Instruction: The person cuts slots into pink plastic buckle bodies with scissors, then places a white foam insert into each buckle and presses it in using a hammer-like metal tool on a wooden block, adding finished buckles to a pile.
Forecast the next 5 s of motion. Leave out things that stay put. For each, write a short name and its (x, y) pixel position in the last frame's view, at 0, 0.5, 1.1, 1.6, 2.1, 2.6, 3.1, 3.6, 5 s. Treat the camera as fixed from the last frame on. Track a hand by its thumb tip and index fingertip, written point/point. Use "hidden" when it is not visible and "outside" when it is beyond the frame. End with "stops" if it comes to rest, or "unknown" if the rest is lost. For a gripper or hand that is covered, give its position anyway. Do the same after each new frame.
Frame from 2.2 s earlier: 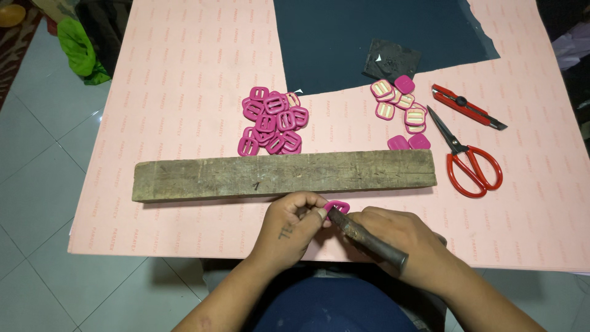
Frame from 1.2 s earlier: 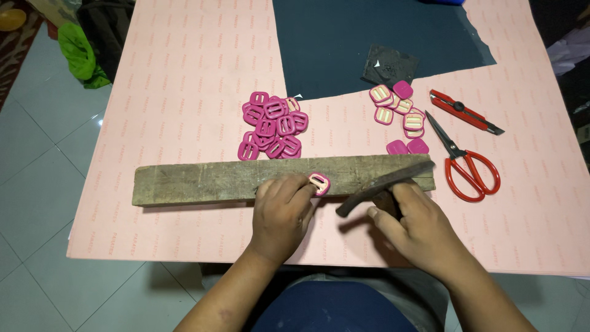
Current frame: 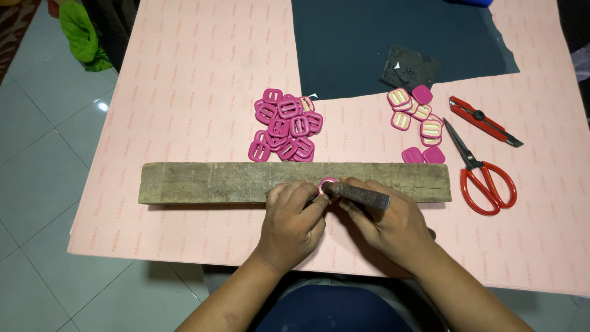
metal hammer with wooden handle: (356, 195) (346, 184) (374, 177) (396, 214) (380, 244) (373, 254) (382, 233) (359, 263) (359, 185)
pink slotted buckle: (328, 186) (318, 190) (328, 183) (329, 218) (330, 226) (329, 213) (332, 219) (328, 216) (325, 181)
left hand: (322, 211)/(327, 197) (321, 211)/(324, 196) (326, 198)/(321, 190) (327, 210)/(329, 200) (327, 220)/(334, 219) (323, 218)/(325, 207) (322, 223)/(329, 217) (321, 216)/(325, 206) (319, 204)/(322, 191)
right hand: (342, 207)/(339, 183) (337, 197)/(336, 176) (390, 205)/(389, 176) (376, 232)/(371, 221) (357, 251)/(361, 236) (354, 258)/(356, 244) (360, 245)/(356, 237) (342, 259)/(349, 244) (352, 203)/(350, 174)

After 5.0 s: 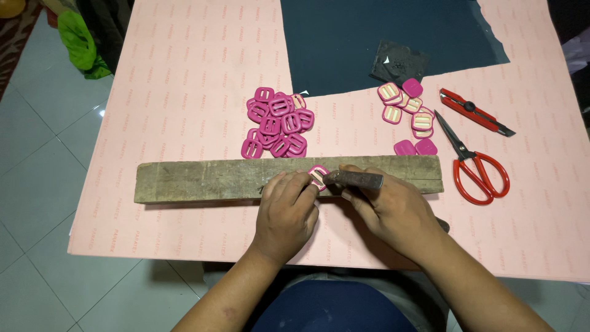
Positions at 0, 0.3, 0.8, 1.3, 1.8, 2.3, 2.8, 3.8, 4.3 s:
metal hammer with wooden handle: (353, 180) (350, 182) (346, 180) (357, 191) (367, 178) (374, 182) (381, 180) (379, 187) (379, 187)
pink slotted buckle: (319, 177) (319, 176) (319, 177) (321, 178) (314, 176) (303, 164) hidden hidden hidden
pink covered square buckle: (388, 91) (388, 91) (388, 91) (388, 91) (388, 91) (388, 91) (388, 91) (384, 93) (342, 157)
left hand: (314, 200)/(316, 186) (315, 200)/(316, 188) (317, 200)/(317, 188) (317, 199)/(317, 187) (308, 182)/(306, 175) (296, 165)/(295, 157) (287, 146)/(288, 146) outside (332, 223)/(316, 187)
right hand: (345, 197)/(342, 169) (347, 193)/(346, 167) (344, 201)/(339, 173) (352, 198)/(349, 174) (358, 185)/(353, 159) (354, 182)/(351, 157) (354, 183)/(350, 157) (377, 106)/(381, 82) (348, 159)/(345, 146)

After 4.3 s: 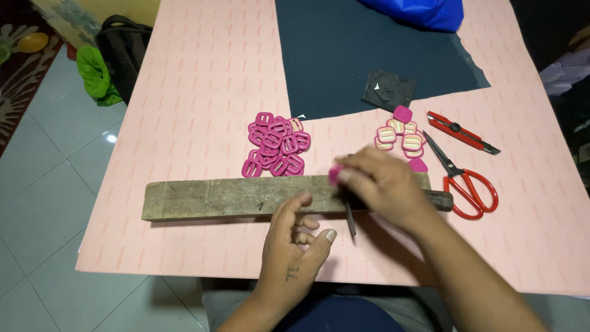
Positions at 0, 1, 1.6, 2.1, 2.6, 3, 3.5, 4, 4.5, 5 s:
red-handled scissors: (457, 174) (468, 177) (362, 254) (364, 255) (361, 256) stops
pink covered square buckle: (336, 174) (301, 206) (305, 208) (306, 213) (305, 213) (305, 213) (300, 202) (305, 208) (305, 213) (302, 206)
left hand: (329, 237)/(314, 203) (295, 205)/(296, 198) (296, 206)/(300, 199) (295, 207)/(306, 202) (294, 208)/(305, 203) (295, 209)/(304, 204) (296, 209)/(297, 193) (288, 202)/(297, 210) (290, 203)/(302, 218) (291, 206)/(291, 210)
right hand: (344, 177)/(341, 165) (466, 210)/(464, 195) (389, 269)/(358, 268) (383, 274)/(361, 269) (370, 279)/(361, 270) (365, 280)/(369, 276) (370, 280)/(356, 273) (369, 280)/(355, 273) (365, 285)/(367, 275) (367, 287)/(373, 276)

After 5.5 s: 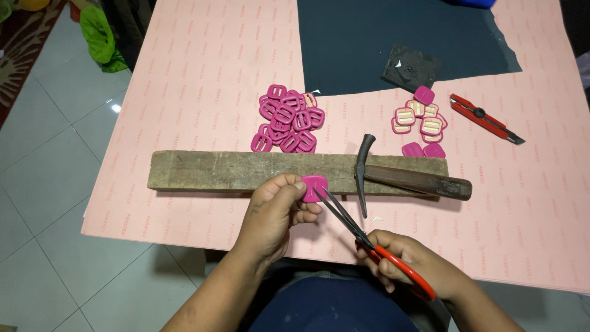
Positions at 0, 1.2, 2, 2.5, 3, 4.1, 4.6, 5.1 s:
red-handled scissors: (369, 244) (356, 245) (351, 243) (359, 246) (362, 248) (359, 247) (353, 243) (356, 244)
left hand: (300, 184)/(307, 188) (300, 186)/(305, 192) (297, 184)/(303, 190) (294, 181)/(303, 183) (297, 184)/(306, 193) (306, 187)/(307, 177) (314, 200)/(312, 191) (304, 193)/(301, 187)
right hand: (377, 262)/(358, 258) (359, 260)/(352, 262) (351, 262)/(354, 266) (365, 264)/(352, 262) (369, 262)/(359, 267) (362, 272)/(356, 265) (345, 272)/(357, 245) (349, 272)/(360, 253)

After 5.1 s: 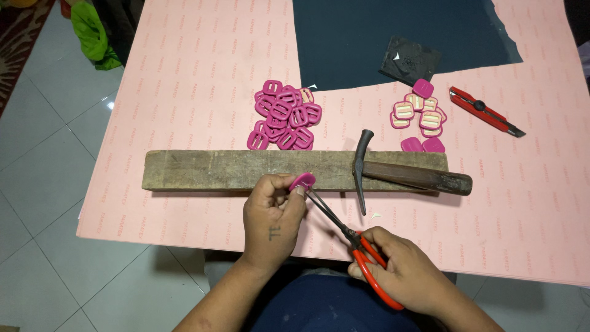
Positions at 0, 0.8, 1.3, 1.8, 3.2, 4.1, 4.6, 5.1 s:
metal hammer with wooden handle: (383, 172) (383, 172) (383, 172) (383, 172) (383, 172) (378, 171) (383, 238) (360, 259)
red-handled scissors: (355, 241) (354, 237) (354, 239) (358, 246) (477, 160) (469, 148) stops
pink covered square buckle: (302, 183) (306, 185) (306, 187) (307, 184) (297, 188) (318, 191) (329, 195) (330, 199)
left hand: (302, 190)/(299, 184) (302, 188)/(302, 186) (302, 191)/(300, 189) (292, 184)/(300, 183) (289, 184)/(295, 174) (309, 193)/(311, 182) (319, 201)/(319, 196) (323, 211)/(325, 206)
right hand: (348, 269)/(359, 250) (360, 258)/(358, 246) (353, 261)/(364, 247) (361, 272)/(352, 258) (463, 187)/(501, 175) (387, 188)/(401, 163) (366, 247)/(364, 215) (352, 249)/(339, 218)

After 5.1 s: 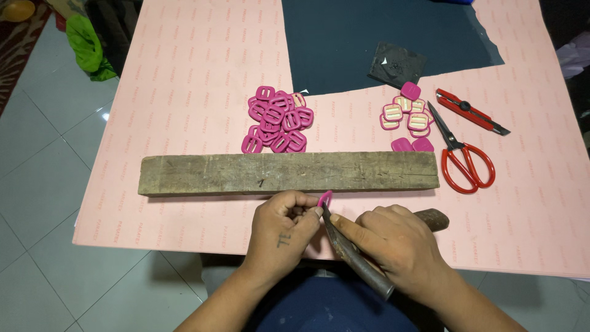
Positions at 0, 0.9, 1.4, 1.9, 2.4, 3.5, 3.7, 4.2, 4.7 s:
metal hammer with wooden handle: (354, 255) (375, 253) (403, 225) (394, 233) (362, 264) (383, 185) (380, 167) (357, 147) (353, 164)
pink covered square buckle: (324, 200) (339, 219) (346, 213) (337, 218) (335, 210) (321, 170) stops
left hand: (318, 212)/(320, 207) (330, 221)/(332, 212) (344, 227)/(347, 221) (326, 221)/(328, 217) (328, 222)/(327, 222) (322, 188)/(324, 183) (319, 188)/(316, 180) (320, 184)/(319, 183) (309, 187)/(314, 175)
right hand: (347, 248)/(333, 217) (354, 254)/(366, 238) (363, 223)/(364, 212) (360, 230)/(369, 218) (348, 257)/(351, 241) (373, 207)/(387, 190) (369, 190)/(377, 173) (354, 168)/(357, 158) (347, 183)/(349, 167)

